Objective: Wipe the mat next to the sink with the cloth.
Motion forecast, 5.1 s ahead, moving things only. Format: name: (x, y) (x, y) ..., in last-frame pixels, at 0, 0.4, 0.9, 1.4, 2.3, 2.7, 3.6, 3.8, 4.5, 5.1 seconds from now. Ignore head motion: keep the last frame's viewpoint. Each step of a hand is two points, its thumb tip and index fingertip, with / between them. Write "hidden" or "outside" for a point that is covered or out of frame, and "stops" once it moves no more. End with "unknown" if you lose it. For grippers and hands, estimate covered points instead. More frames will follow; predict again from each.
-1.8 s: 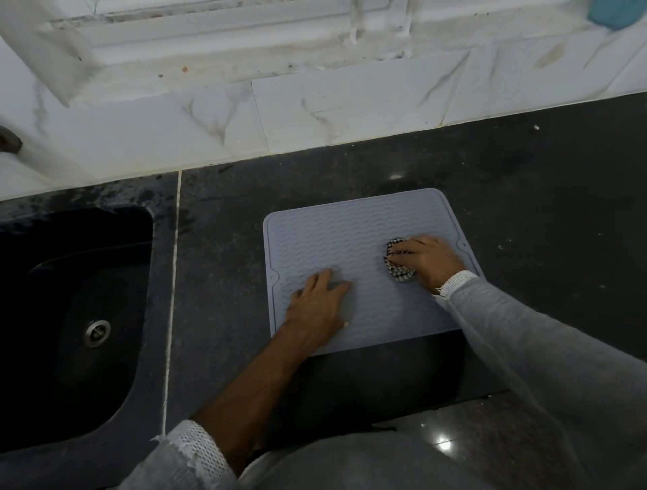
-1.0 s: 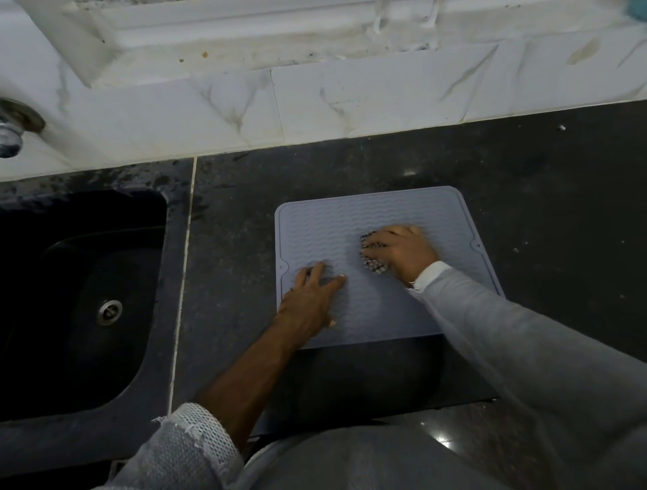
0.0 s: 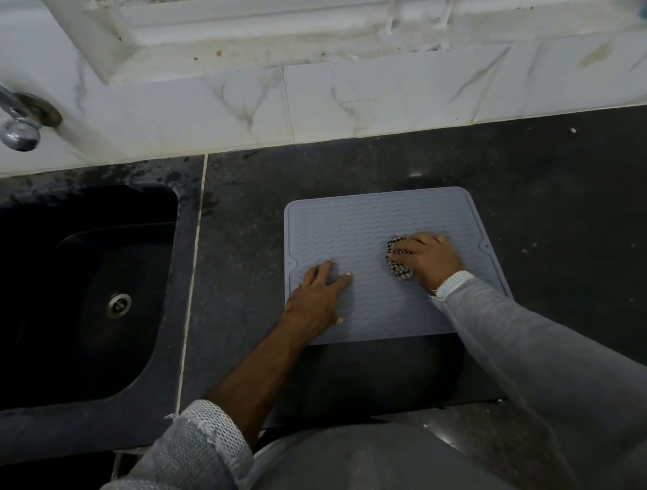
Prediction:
black-and-white checkered cloth: (401, 258) (358, 260) (373, 256) (379, 260) (361, 265) (383, 263) (318, 264) (336, 268) (343, 269) (337, 277)
left hand: (339, 319)/(347, 270) (336, 322)/(338, 278) (335, 323)/(338, 279) (334, 321)/(338, 279) (335, 324)/(337, 279) (316, 311)/(316, 272) (293, 309)/(297, 272) (291, 311)/(297, 274) (292, 316)/(289, 271) (292, 315)/(289, 269)
right hand: (414, 271)/(394, 259) (364, 267)/(346, 252) (384, 267)/(364, 252) (387, 268)/(366, 253) (361, 275)/(348, 261) (389, 271)/(370, 256) (319, 270)/(307, 257) (339, 279)/(323, 266) (358, 281)/(337, 268) (351, 287)/(329, 275)

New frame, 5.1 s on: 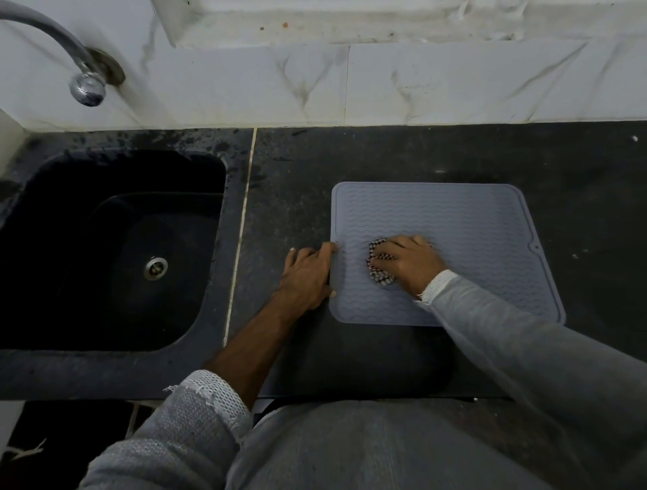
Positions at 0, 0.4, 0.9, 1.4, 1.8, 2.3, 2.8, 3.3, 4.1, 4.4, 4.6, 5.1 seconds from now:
black-and-white checkered cloth: (382, 262) (374, 272) (365, 272) (407, 270) (394, 268) (417, 267) (439, 270) (460, 271) (456, 272) (452, 268) (440, 281) (448, 267)
left hand: (335, 293)/(335, 248) (334, 293)/(335, 249) (335, 291)/(336, 247) (359, 284)/(355, 249) (386, 311)/(377, 241) (385, 309)/(377, 248) (383, 309)/(376, 246) (384, 308)/(377, 245) (398, 301)/(390, 250) (440, 303)/(434, 240) stops
right hand: (396, 272)/(374, 259) (391, 291)/(369, 276) (376, 287)/(356, 277) (428, 295)/(400, 273) (407, 281)/(389, 268) (432, 283)/(414, 268) (455, 289)/(435, 274) (475, 289)/(455, 273) (471, 291)/(450, 273) (466, 278)/(450, 261) (448, 289)/(435, 277) (457, 280)/(443, 266)

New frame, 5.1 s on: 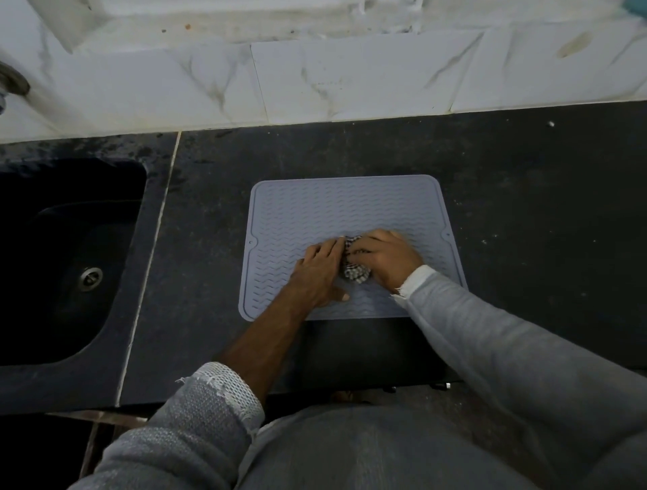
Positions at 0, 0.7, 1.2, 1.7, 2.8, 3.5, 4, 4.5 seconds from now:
black-and-white checkered cloth: (356, 260) (366, 260) (400, 260) (420, 263) (443, 263) (434, 275) (432, 280) (422, 286)
left hand: (348, 298)/(341, 235) (348, 297)/(341, 234) (373, 292)/(369, 237) (379, 301)/(375, 240) (377, 302)/(373, 242) (381, 309)/(375, 239) stops
right hand: (365, 272)/(350, 259) (374, 274)/(359, 260) (414, 270)/(392, 256) (433, 285)/(416, 268) (451, 286)/(437, 267) (442, 296)/(428, 280) (440, 308)/(425, 284) (431, 312)/(413, 293)

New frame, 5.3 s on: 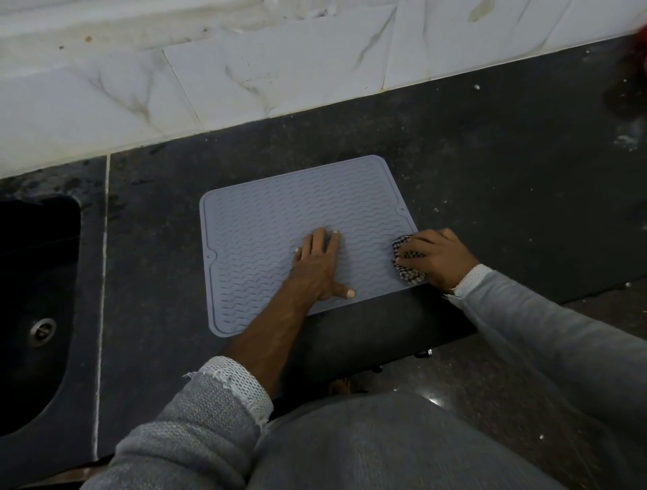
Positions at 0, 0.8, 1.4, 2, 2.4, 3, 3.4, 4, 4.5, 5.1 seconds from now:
black-and-white checkered cloth: (408, 260) (389, 269) (379, 272) (374, 277) (342, 280) (321, 280) (349, 281) (341, 285) (283, 297) (265, 295)
left hand: (354, 293)/(334, 228) (327, 306)/(321, 244) (327, 306)/(319, 244) (327, 305)/(320, 244) (286, 317)/(277, 253) (286, 317)/(279, 254) (287, 318)/(279, 255) (286, 318)/(279, 255) (246, 328)/(247, 267) (247, 327)/(246, 267)
right hand: (430, 283)/(403, 266) (408, 288)/(378, 276) (405, 295)/(373, 283) (399, 296)/(368, 288) (355, 294)/(334, 286) (331, 298)/(314, 288) (364, 298)/(340, 289) (351, 289)/(335, 289) (296, 307)/(277, 302) (271, 307)/(259, 303)

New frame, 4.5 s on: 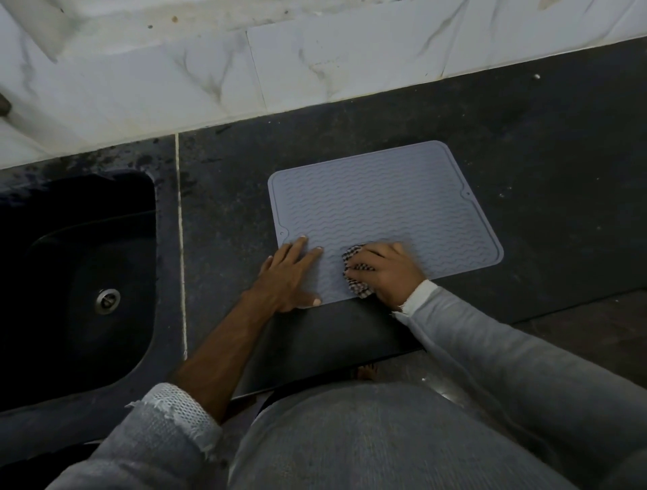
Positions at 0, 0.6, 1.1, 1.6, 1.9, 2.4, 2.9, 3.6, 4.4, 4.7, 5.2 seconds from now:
black-and-white checkered cloth: (358, 272) (341, 269) (350, 268) (376, 269) (355, 271) (350, 278) (344, 282) (343, 284) (456, 213) (467, 181) (427, 150)
left hand: (319, 300)/(318, 244) (319, 300)/(318, 244) (319, 300)/(317, 244) (318, 300)/(313, 239) (298, 301)/(294, 240) (299, 301)/(288, 239) (299, 301)/(286, 240) (299, 300)/(287, 239) (383, 236)/(375, 192) (430, 211)/(426, 159) (430, 211)/(423, 155)
right hand: (369, 282)/(352, 276) (347, 281)/(336, 277) (359, 281)/(343, 274) (394, 280)/(367, 273) (366, 274)/(349, 273) (365, 287)/(343, 283) (362, 291)/(336, 288) (357, 293)/(334, 289) (470, 220)/(452, 198) (483, 185)/(465, 169) (431, 157)/(423, 144)

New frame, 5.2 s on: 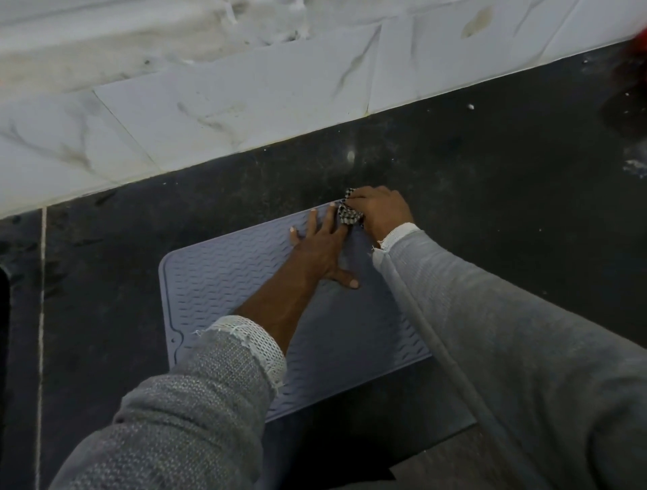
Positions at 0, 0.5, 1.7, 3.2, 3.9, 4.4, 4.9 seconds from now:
black-and-white checkered cloth: (351, 209) (358, 211) (391, 284) (416, 337) (236, 289) (158, 281) (172, 311)
left hand: (357, 287)/(347, 214) (358, 287)/(346, 213) (357, 281)/(365, 224) (375, 344)/(363, 274) (186, 355)/(156, 294) (186, 357)/(134, 290) (183, 358)/(136, 293)
right hand: (356, 218)/(347, 202) (361, 221)/(356, 205) (401, 296)/(385, 274) (432, 359)/(412, 330) (251, 299)/(231, 279) (172, 287)/(156, 272) (175, 321)/(166, 303)

